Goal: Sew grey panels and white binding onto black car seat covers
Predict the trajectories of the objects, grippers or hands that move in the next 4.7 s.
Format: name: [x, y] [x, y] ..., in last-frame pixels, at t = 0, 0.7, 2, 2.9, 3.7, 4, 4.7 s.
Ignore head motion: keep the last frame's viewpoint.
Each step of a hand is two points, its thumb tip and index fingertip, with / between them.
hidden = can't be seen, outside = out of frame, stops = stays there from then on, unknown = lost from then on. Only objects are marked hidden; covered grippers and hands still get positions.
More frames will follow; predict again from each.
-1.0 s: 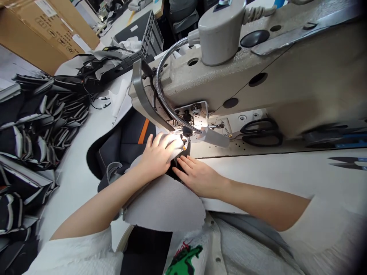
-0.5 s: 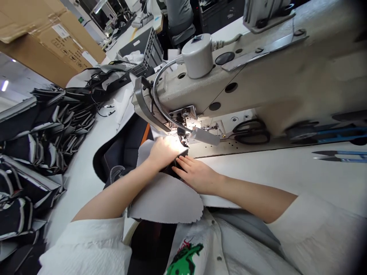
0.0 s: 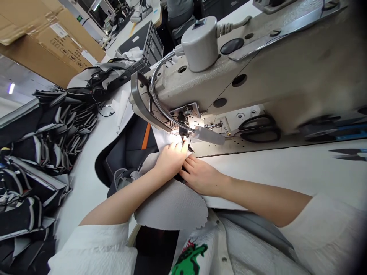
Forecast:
left hand: [180, 153]/[184, 146] [179, 152]/[186, 144] [186, 147]/[187, 142] [185, 143]/[186, 141] [182, 149]/[186, 139] [181, 147]/[186, 139] [170, 146]/[173, 147]
right hand: [184, 177]/[180, 170] [183, 181]/[179, 166] [195, 147]/[187, 141] [194, 149]/[190, 142] [182, 170]/[182, 168] [184, 171]/[181, 166] [186, 172]/[181, 169]

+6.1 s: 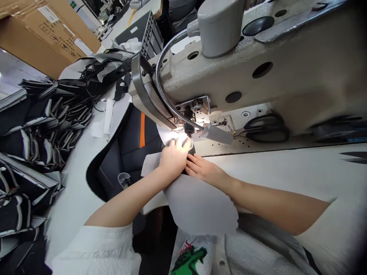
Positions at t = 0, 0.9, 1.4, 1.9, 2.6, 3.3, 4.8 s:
black seat cover with orange stripe and grey panels: [139, 154] [136, 164] [141, 158] [144, 156] [142, 147] [142, 149] [138, 131]
left hand: [184, 153]/[190, 143] [187, 175]/[198, 165] [177, 165]/[187, 156] [179, 178]/[192, 162] [180, 156]/[192, 147] [175, 168]/[190, 162] [183, 140]/[189, 141]
right hand: [190, 172]/[184, 167] [186, 196]/[174, 186] [184, 195]/[180, 194] [186, 191]/[182, 189] [178, 189]/[167, 174] [182, 192]/[173, 182] [184, 176]/[179, 163]

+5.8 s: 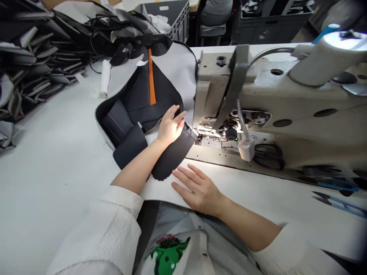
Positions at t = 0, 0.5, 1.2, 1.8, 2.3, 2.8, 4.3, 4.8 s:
black seat cover with orange stripe and grey panels: [150, 111] [147, 108] [113, 165] [123, 153] [124, 148] [127, 145] [129, 149] [129, 149]
left hand: [184, 121]/[186, 115] [184, 117]/[174, 103] [136, 178]/[119, 184] [189, 190]/[184, 186] [149, 146]/[147, 159] [157, 157]/[152, 167] [167, 187]/[149, 185] [167, 183]/[162, 188]
right hand: [181, 187]/[175, 184] [181, 187]/[171, 186] [177, 162]/[166, 161] [182, 143]/[185, 149] [175, 138]/[169, 146] [171, 152]/[173, 146] [175, 146]/[175, 143] [163, 161]/[165, 151]

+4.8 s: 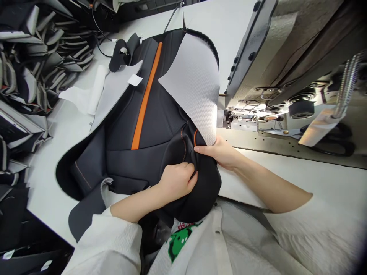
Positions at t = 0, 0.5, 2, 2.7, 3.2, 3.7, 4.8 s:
left hand: [195, 172]/[189, 176] [195, 157]/[186, 170] unknown
right hand: [193, 149]/[192, 139] [196, 147]/[194, 140] [197, 152]/[190, 146] [196, 151]/[197, 153] [197, 151]/[196, 153] [199, 151]/[199, 154] [198, 154]/[197, 151]

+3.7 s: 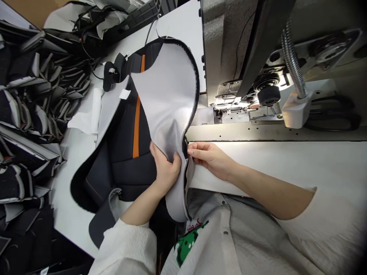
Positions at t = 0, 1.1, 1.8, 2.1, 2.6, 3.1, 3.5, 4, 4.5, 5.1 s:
black seat cover with orange stripe and grey panels: [146, 141] [146, 140] [141, 141] [142, 141] [144, 141] [140, 137] [138, 136] [141, 138] [142, 136] [144, 136]
left hand: [176, 151]/[157, 136] [179, 152]/[176, 156] [156, 144]/[152, 128] [241, 210]/[250, 169] [205, 173]/[210, 177] [194, 163]/[182, 159] [190, 161]/[182, 162] [193, 163]/[188, 165] [193, 164]/[188, 165] [193, 165]/[184, 166]

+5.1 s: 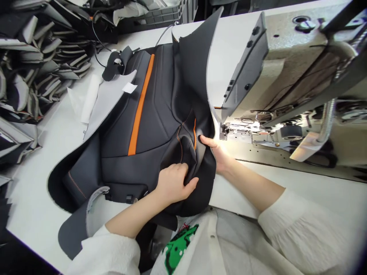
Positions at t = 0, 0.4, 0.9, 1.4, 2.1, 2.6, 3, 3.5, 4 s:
black seat cover with orange stripe and grey panels: [149, 139] [151, 138] [150, 138] [150, 139] [151, 138] [150, 138] [151, 139] [146, 143] [123, 169]
right hand: [198, 138]/[191, 141] [198, 139]/[189, 141] [198, 139]/[190, 142] [199, 139]/[191, 142] [200, 138]/[191, 142] [200, 138]/[190, 142] [200, 138]/[190, 142] [197, 147]/[188, 146] [197, 143]/[190, 135]

